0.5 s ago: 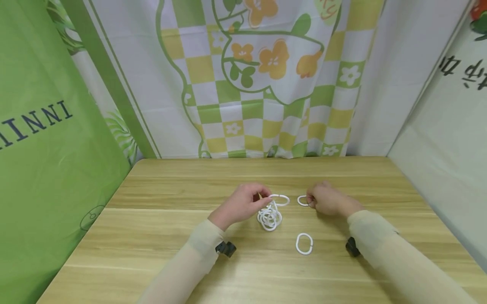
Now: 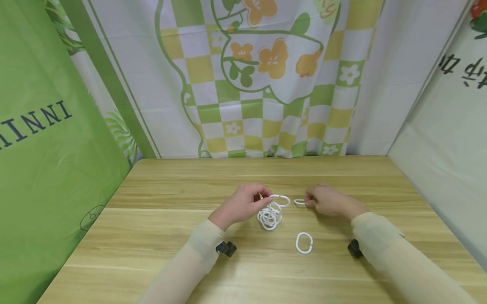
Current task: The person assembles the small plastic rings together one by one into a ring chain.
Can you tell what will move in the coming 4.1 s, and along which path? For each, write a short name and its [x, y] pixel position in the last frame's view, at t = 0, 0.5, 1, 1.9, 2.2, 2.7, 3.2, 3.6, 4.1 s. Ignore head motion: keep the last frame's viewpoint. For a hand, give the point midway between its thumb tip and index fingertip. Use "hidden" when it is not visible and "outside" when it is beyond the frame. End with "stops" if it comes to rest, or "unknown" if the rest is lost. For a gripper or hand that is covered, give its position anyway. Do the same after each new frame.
white plastic ring chain: [270, 215] [270, 214] [271, 216] [273, 221] stops
white plastic ring: [301, 203] [305, 204] [294, 208] [287, 216] [287, 210] [281, 202] stops
white plastic ring: [304, 243] [304, 243] [304, 243] [304, 243] [304, 243] [304, 243] [304, 243] [301, 236] [301, 233]
left hand: [275, 200] [275, 200] [276, 202] [280, 206] [280, 210] [278, 205] stops
right hand: [311, 203] [306, 195] [296, 198] [289, 205] [290, 201] [290, 199] [310, 229] [312, 236] [312, 238]

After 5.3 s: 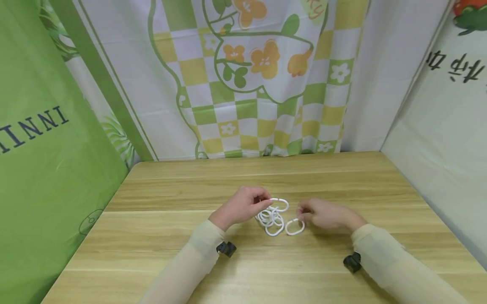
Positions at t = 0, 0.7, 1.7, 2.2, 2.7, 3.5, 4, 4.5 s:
white plastic ring chain: [271, 218] [271, 218] [272, 218] [272, 218] [272, 218] [273, 220] [275, 220] [282, 219]
white plastic ring: [279, 205] [278, 207] [278, 205] [278, 205] [279, 207] [281, 210] [302, 209] [318, 206]
white plastic ring: [294, 226] [309, 258] [302, 245] [301, 250] [294, 214] [290, 211] [302, 199] [329, 194]
left hand: [274, 203] [274, 203] [274, 203] [274, 203] [276, 205] [280, 208] [268, 197] [254, 195]
right hand: [302, 217] [302, 243] [302, 235] [298, 240] [296, 205] [293, 202] [306, 190] [333, 184]

